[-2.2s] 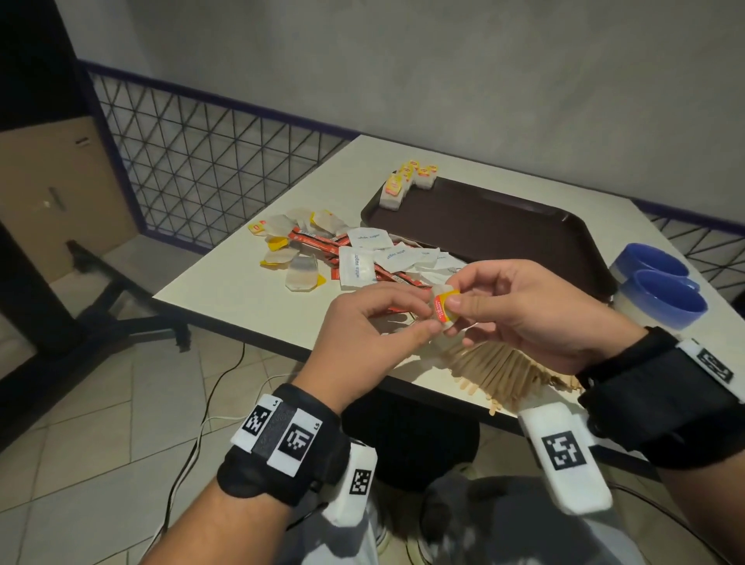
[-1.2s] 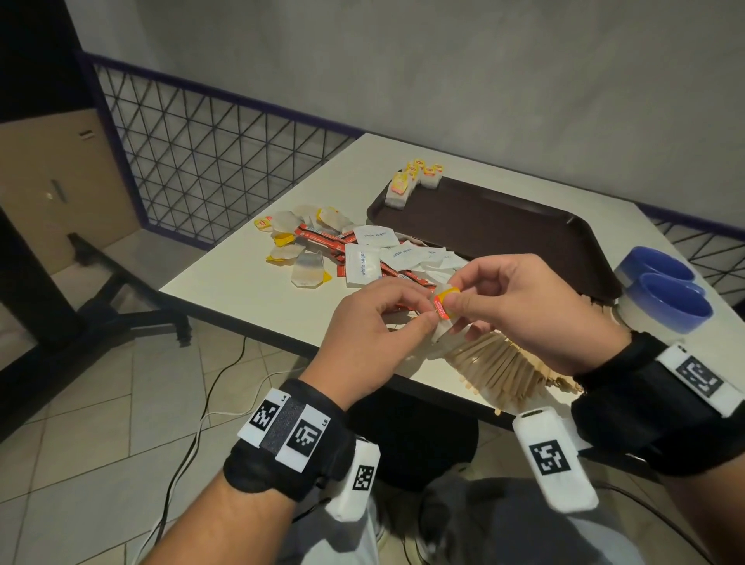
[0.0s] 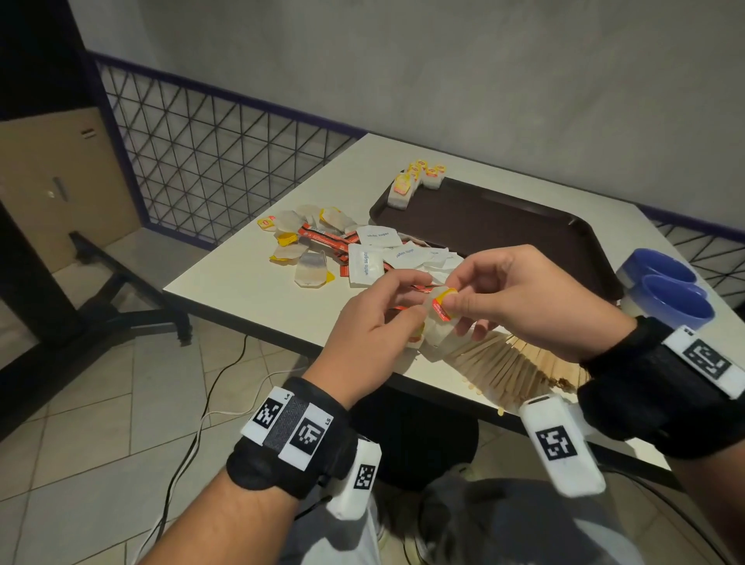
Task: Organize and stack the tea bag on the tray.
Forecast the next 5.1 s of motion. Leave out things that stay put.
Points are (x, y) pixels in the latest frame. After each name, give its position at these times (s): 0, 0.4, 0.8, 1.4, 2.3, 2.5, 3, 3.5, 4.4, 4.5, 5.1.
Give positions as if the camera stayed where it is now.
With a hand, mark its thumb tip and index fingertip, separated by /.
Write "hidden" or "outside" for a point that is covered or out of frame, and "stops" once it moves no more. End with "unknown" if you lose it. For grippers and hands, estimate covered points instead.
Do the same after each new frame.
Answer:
tea bag with yellow tag: (439, 319) (438, 321) (438, 328) (431, 315) (432, 328) (431, 329) (433, 324) (426, 293) (410, 281) stops
tea bag with yellow tag: (413, 338) (404, 371) stops
left hand: (428, 303)/(435, 279) (429, 318)/(434, 280) (426, 315)/(433, 275) (418, 302)/(425, 289) (423, 295)/(428, 292) (425, 302)/(433, 290) (422, 294)/(428, 297) (434, 308)/(418, 266) (421, 302)/(403, 261) (419, 306)/(404, 265) (417, 307)/(404, 270)
right hand: (444, 304)/(446, 302) (441, 299)/(437, 295) (437, 301)/(423, 284) (448, 282)/(444, 282) (440, 299)/(433, 301) (435, 298)/(431, 303) (442, 303)/(434, 288) (449, 314)/(443, 300) (443, 295)/(435, 284) (438, 295)/(431, 287) (434, 291)/(428, 294)

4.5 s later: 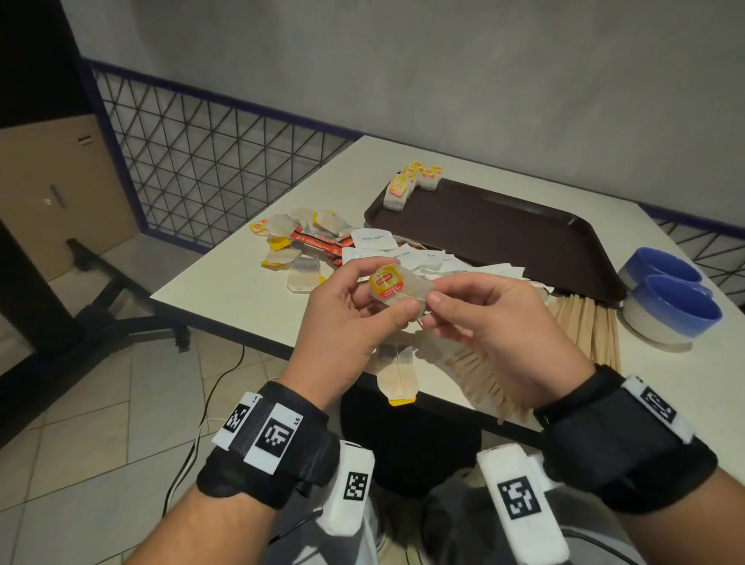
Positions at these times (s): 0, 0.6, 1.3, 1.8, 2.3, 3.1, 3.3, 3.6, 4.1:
tea bag with yellow tag: (403, 288) (399, 288) (408, 292) (424, 318) (420, 318) (425, 323) (422, 323) (417, 328) (450, 327)
left hand: (414, 310)/(397, 268) (411, 312)/(398, 274) (417, 318)/(405, 282) (407, 297)/(408, 288) (412, 302)/(401, 293) (407, 291)/(407, 295) (408, 293)/(407, 289) (412, 300)/(408, 294) (394, 412)/(403, 382)
right hand: (433, 300)/(426, 291) (429, 295)/(423, 299) (448, 285)/(439, 271) (418, 299)/(418, 305) (424, 295)/(421, 294) (434, 297)/(430, 305) (435, 298)/(429, 305) (424, 306)/(420, 308) (457, 312)/(460, 317)

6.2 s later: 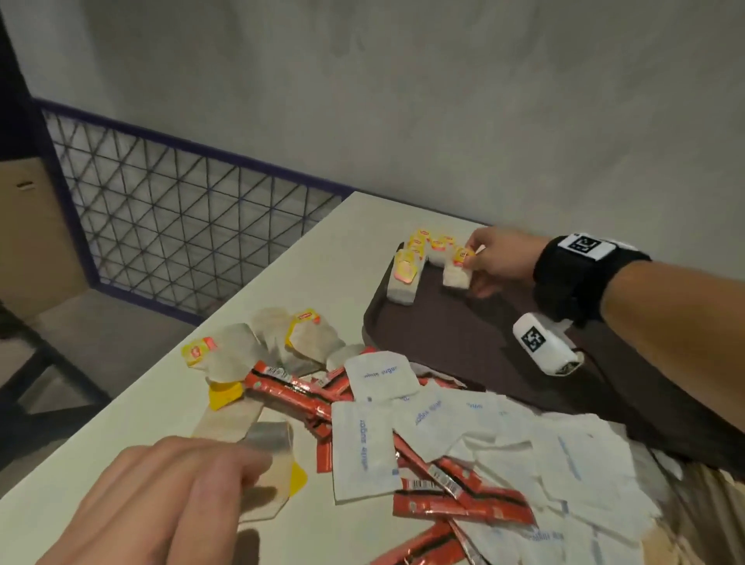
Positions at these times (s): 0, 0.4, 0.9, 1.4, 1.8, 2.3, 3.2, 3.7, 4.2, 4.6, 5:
tea bag with yellow tag: (270, 472) (270, 472) (270, 472) (270, 472) (270, 472) (270, 472) (270, 472) (270, 472) (270, 472) (277, 474) outside

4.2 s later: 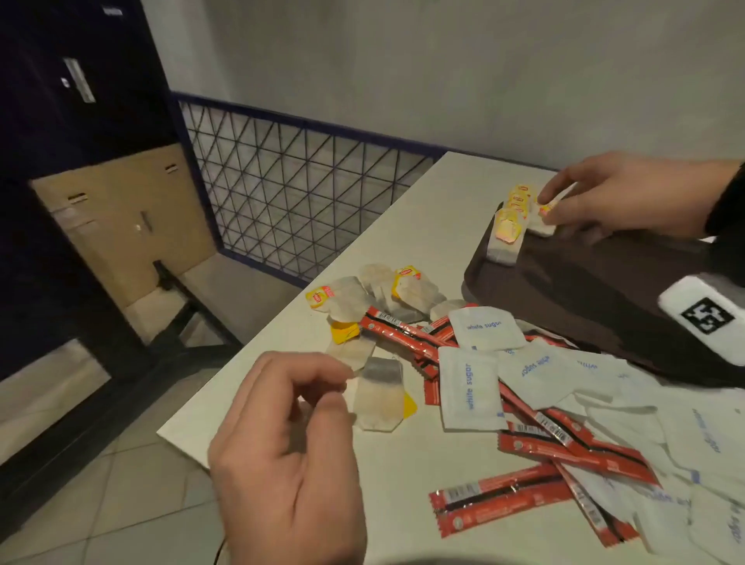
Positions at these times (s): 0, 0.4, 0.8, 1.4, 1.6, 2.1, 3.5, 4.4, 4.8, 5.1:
tea bag with yellow tag: (382, 395) (390, 397) (407, 465) (398, 487) (424, 476) (526, 397) (572, 490) (538, 432) (539, 433) (562, 469)
tea bag with yellow tag: (350, 353) (350, 353) (359, 360) (371, 391) (368, 412) (355, 492) (560, 539) hidden hidden hidden

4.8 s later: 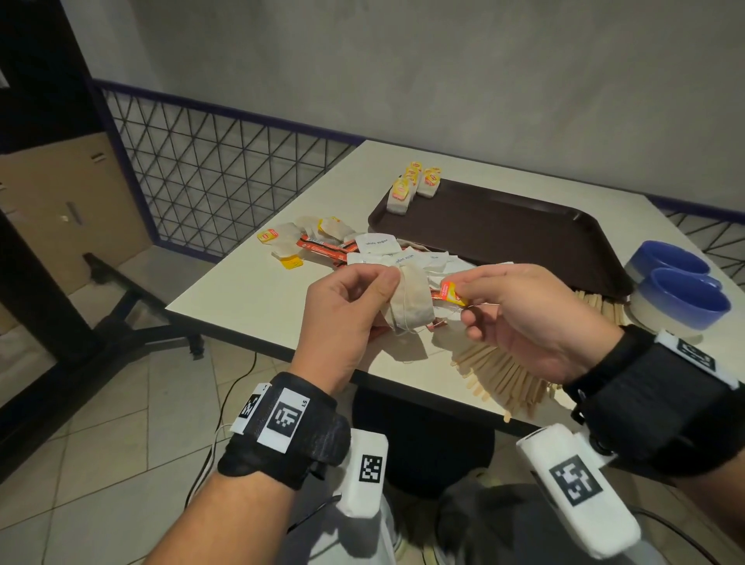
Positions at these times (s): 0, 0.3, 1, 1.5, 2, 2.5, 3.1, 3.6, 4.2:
tea bag with yellow tag: (410, 301) (421, 316) (428, 332) (422, 329) (427, 311) (436, 301) (427, 297) (436, 303) (430, 306)
tea bag with yellow tag: hidden hidden hidden hidden (397, 323) (402, 330) (406, 334) (405, 331) (404, 337)
left hand: (392, 273)/(400, 274) (411, 287)/(418, 295) (415, 296)/(426, 307) (415, 289)/(424, 302) (399, 279)/(407, 290) (414, 296)/(418, 303) (424, 302)/(432, 313) (427, 307)/(426, 306) (427, 299)/(427, 313)
right hand: (456, 293)/(439, 294) (446, 280)/(426, 275) (426, 287)/(418, 289) (421, 288)/(417, 293) (436, 292)/(430, 280) (441, 290)/(433, 284) (425, 290)/(420, 284) (432, 296)/(422, 291) (422, 292)/(419, 291)

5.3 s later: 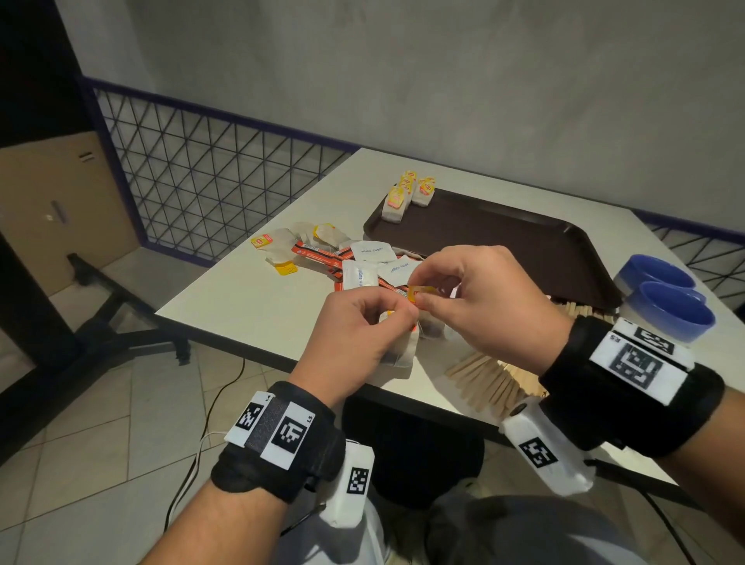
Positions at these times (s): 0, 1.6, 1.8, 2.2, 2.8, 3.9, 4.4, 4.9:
tea bag with yellow tag: (427, 313) (419, 307) (423, 304) (447, 218) hidden hidden hidden (425, 206)
tea bag with yellow tag: (400, 344) hidden hidden (284, 266) hidden hidden hidden hidden
left hand: (411, 307)/(418, 319) (410, 312)/(420, 304) (407, 305)/(418, 296) (299, 258)/(308, 258) unknown
right hand: (413, 296)/(406, 290) (422, 296)/(424, 291) (415, 297)/(417, 297) (443, 212)/(449, 211) unknown

